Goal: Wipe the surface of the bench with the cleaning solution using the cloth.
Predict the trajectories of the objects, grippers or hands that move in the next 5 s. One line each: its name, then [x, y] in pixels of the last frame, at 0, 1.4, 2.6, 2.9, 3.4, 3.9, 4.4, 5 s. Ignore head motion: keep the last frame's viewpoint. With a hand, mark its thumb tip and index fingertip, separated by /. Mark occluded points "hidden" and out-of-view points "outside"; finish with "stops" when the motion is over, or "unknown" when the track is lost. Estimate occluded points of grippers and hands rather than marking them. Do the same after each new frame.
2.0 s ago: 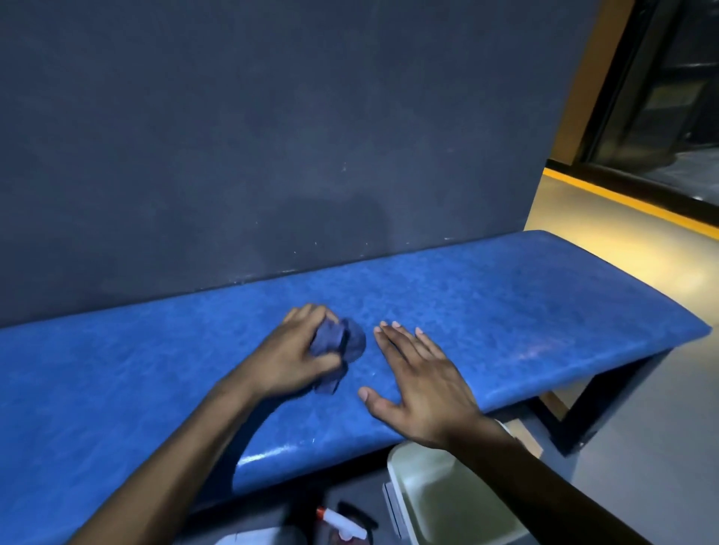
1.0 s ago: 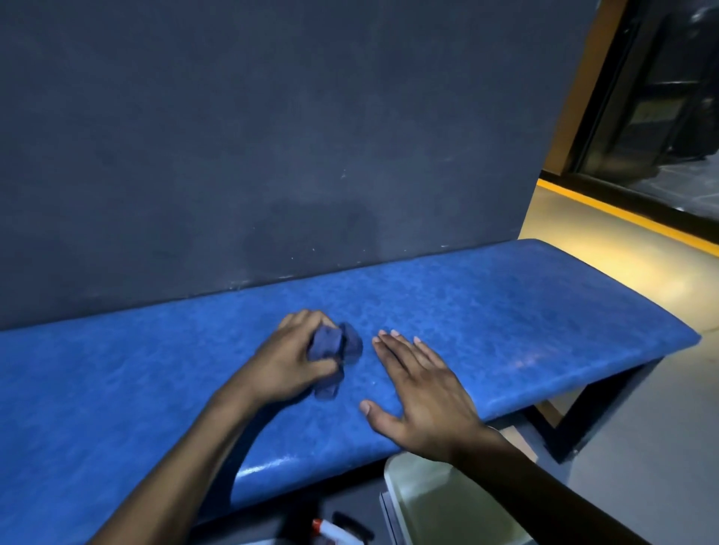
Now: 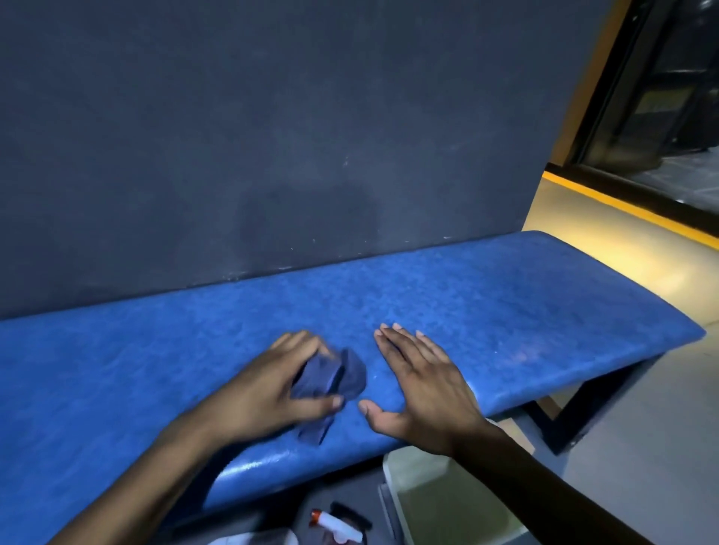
blue cloth: [328, 388] [438, 290] [469, 289] [437, 296] [418, 300] [441, 305] [437, 297] [465, 320]
left hand: [336, 399]/[330, 369] [455, 295]/[438, 281] [479, 294]/[466, 286] [446, 302]/[435, 293] [421, 307]/[417, 297] [444, 312]/[435, 300] [449, 301]/[435, 291] [484, 348]/[466, 319]
right hand: [362, 403]/[381, 331] [510, 347]/[517, 301] [517, 344]/[518, 303] stops

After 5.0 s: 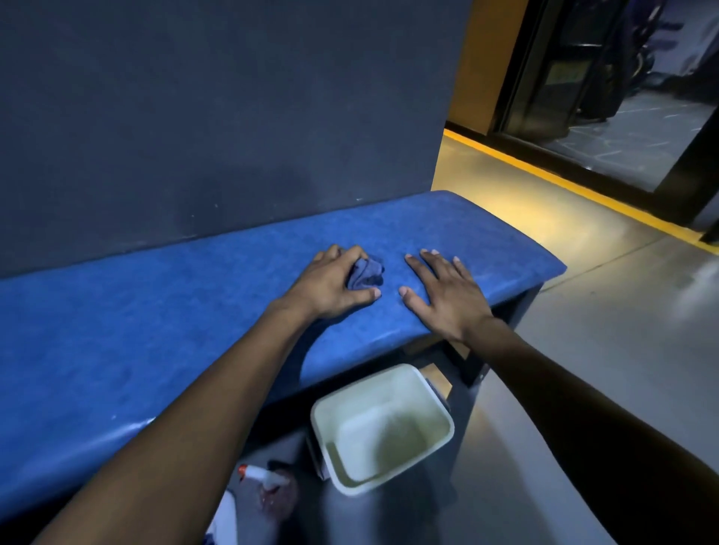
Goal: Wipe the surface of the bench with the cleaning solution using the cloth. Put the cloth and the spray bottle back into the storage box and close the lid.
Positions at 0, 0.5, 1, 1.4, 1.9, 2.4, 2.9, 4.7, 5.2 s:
blue cloth: [365, 273] [396, 430] [355, 449] [355, 449] [355, 449] [355, 449] [355, 449] hidden hidden
blue cloth: hidden outside outside outside outside outside [354, 412] [350, 430] hidden
clear spray bottle with red trigger: [273, 490] [273, 490] [273, 490] [255, 500] [334, 429] [374, 452] [380, 452] [380, 452] hidden
white box lid with grey handle: [222, 523] [222, 523] [222, 523] [222, 523] [222, 523] [222, 523] [222, 523] hidden [337, 453]
left hand: [377, 295]/[363, 271] [404, 425]/[410, 422] [317, 441]/[319, 432] outside/[167, 534] outside outside [350, 434]/[346, 394] unknown
right hand: [406, 289]/[413, 255] [453, 368]/[439, 359] [384, 434]/[381, 426] [257, 487]/[257, 475] [376, 379]/[367, 388] [390, 414]/[399, 404] [419, 406]/[425, 412] unknown

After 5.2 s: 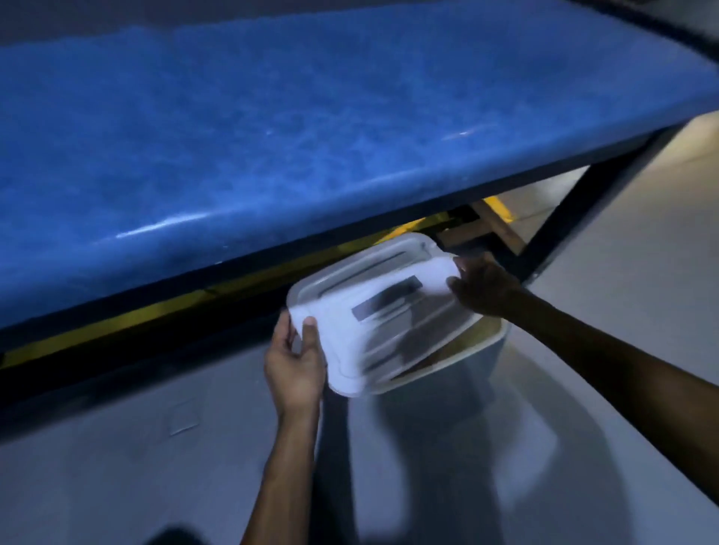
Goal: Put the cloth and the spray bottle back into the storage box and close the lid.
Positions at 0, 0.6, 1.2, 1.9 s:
white box lid with grey handle: [384, 311] [416, 319] stops
left hand: [308, 320]/[296, 310] [355, 315]/[334, 298] [340, 332]/[335, 325] [359, 342]/[335, 327]
right hand: [450, 279]/[461, 265] [476, 294]/[486, 279] [491, 291]/[488, 295] [488, 294]/[480, 292]

